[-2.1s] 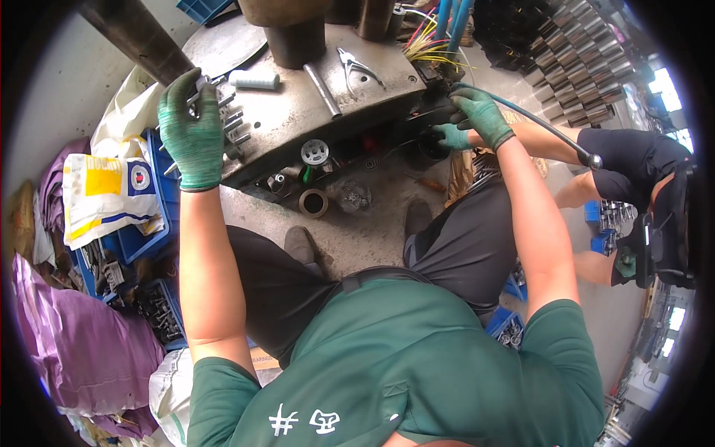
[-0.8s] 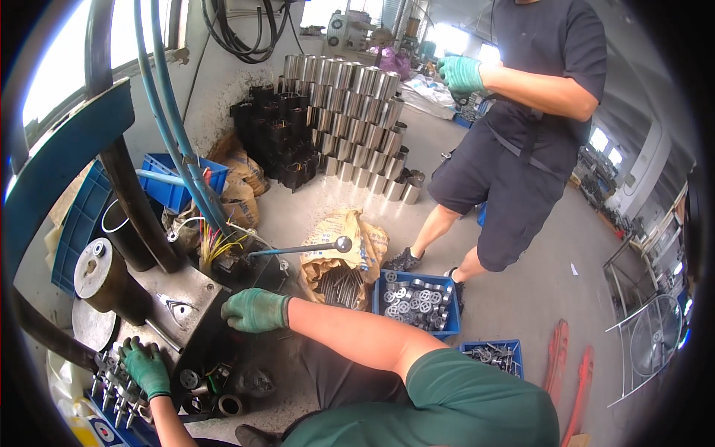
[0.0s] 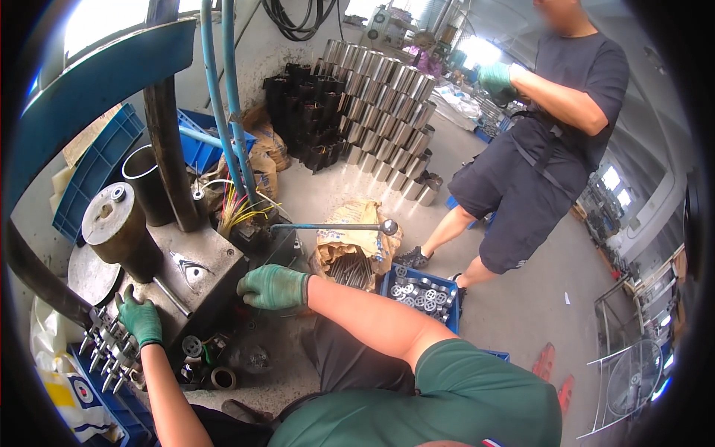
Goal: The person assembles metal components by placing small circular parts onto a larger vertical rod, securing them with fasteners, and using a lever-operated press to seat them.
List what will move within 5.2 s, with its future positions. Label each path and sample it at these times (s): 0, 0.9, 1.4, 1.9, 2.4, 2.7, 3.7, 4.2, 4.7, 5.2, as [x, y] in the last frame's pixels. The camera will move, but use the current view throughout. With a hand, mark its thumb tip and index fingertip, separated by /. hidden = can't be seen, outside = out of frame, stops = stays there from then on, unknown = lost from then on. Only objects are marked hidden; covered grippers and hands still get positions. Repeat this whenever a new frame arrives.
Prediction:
grey metal cylindrical sleeve: hidden [188, 317] [207, 330] [205, 339] [208, 338] [208, 338] [200, 332] [188, 326] [202, 311] [211, 285]
left hand: [143, 299]/[129, 284] [189, 320]/[174, 296] [201, 316]/[198, 322] [194, 324]/[198, 331] [203, 319]/[200, 326] [204, 320]/[199, 324] [186, 314]/[184, 320] [169, 308]/[170, 317] [155, 335]/[154, 315] [152, 323]/[157, 308]
right hand: [248, 299]/[242, 292] [197, 338]/[184, 314] [203, 347]/[198, 333] [208, 360]/[194, 346] [202, 355]/[197, 346] [204, 355]/[201, 346] [198, 354]/[191, 345] [194, 327]/[190, 326] [206, 292]/[203, 307] [216, 269]/[212, 281]

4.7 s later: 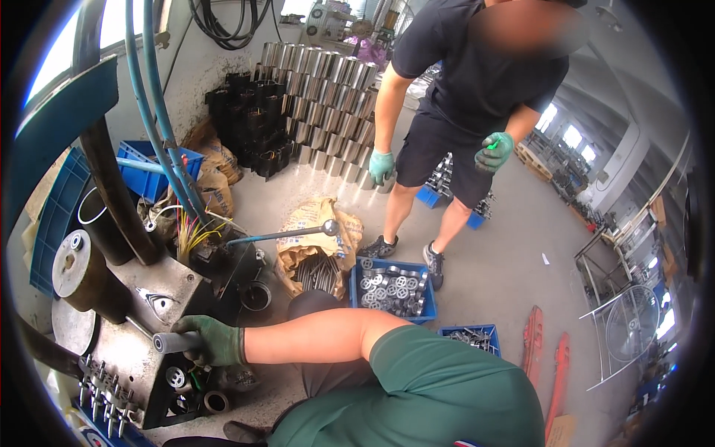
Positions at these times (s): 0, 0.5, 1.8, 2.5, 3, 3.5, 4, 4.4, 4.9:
grey metal cylindrical sleeve: [175, 342] [178, 314] [176, 314] hidden hidden hidden hidden hidden [134, 289]
left hand: [137, 373]/[133, 354] [134, 362]/[135, 346] [157, 371]/[157, 354] unknown
right hand: [175, 322]/[177, 338] [180, 298]/[179, 310] [178, 299]/[172, 307] unknown

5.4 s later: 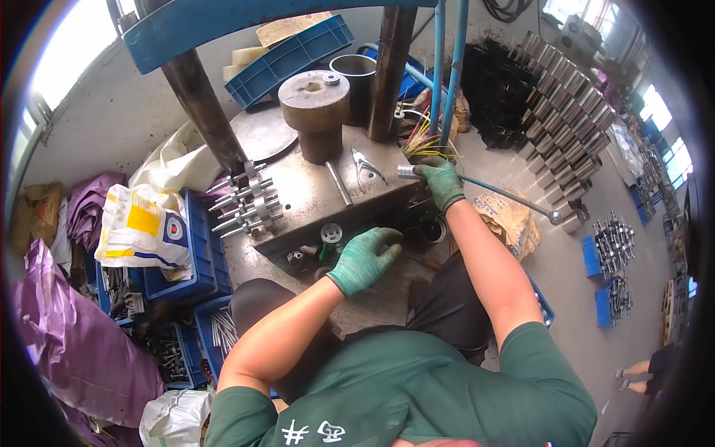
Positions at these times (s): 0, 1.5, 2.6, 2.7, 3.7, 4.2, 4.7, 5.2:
grey metal cylindrical sleeve: [411, 172] [378, 206] [385, 152] stops
steel shaft with gear: [250, 225] [250, 225] [250, 225] [250, 225] [279, 220] [362, 241] [327, 193] [322, 192]
small metal ring: hidden hidden hidden hidden hidden [388, 162] [350, 73] [336, 73]
left hand: [396, 248]/[398, 235] [357, 198]/[357, 194] [172, 225]/[184, 221] [182, 218]/[194, 215] [294, 218]/[291, 208] [361, 243]/[371, 221] [326, 204]/[324, 179] [334, 207]/[319, 191]
right hand: [415, 168]/[416, 165] [374, 208]/[369, 195] [399, 161]/[392, 149] [400, 153]/[395, 142] [394, 149]/[392, 134] [391, 171]/[389, 154] [349, 83]/[348, 71] [336, 81]/[336, 70]

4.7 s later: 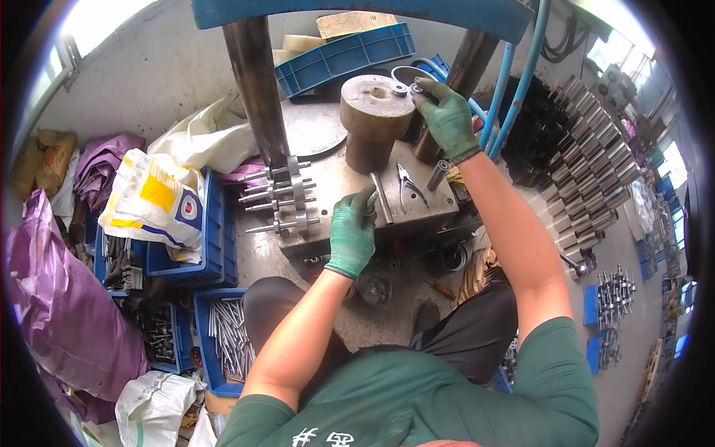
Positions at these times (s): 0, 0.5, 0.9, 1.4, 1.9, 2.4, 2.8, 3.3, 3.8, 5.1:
steel shaft with gear: [368, 207] [360, 203] [353, 206] [385, 60] [389, 64] [391, 62] [393, 63] [395, 62] [393, 61] [400, 65]
small metal ring: [417, 88] [401, 84] [399, 87] [399, 87] [399, 87] hidden hidden hidden hidden hidden
blue press lever with ball knob: [564, 257] [564, 257] [564, 257] [564, 257] [564, 257] [543, 233] [536, 233] [523, 242] [528, 242] [523, 247]
left hand: [364, 217]/[368, 191] [370, 221]/[356, 201] [364, 223]/[357, 202] [394, 76]/[384, 53] [397, 73]/[387, 51] [404, 71]/[391, 47] [404, 73]/[392, 48] [405, 73]/[392, 49] [403, 71]/[391, 47] [411, 71]/[399, 58]
right hand: [412, 98]/[413, 85] [399, 92]/[399, 81] [437, 211]/[438, 196] [414, 252]/[406, 239] [422, 272]/[414, 257] [543, 257]/[540, 237] [550, 261]/[545, 246] [535, 297]/[532, 289] [541, 285]/[536, 275] [541, 297]/[535, 287]

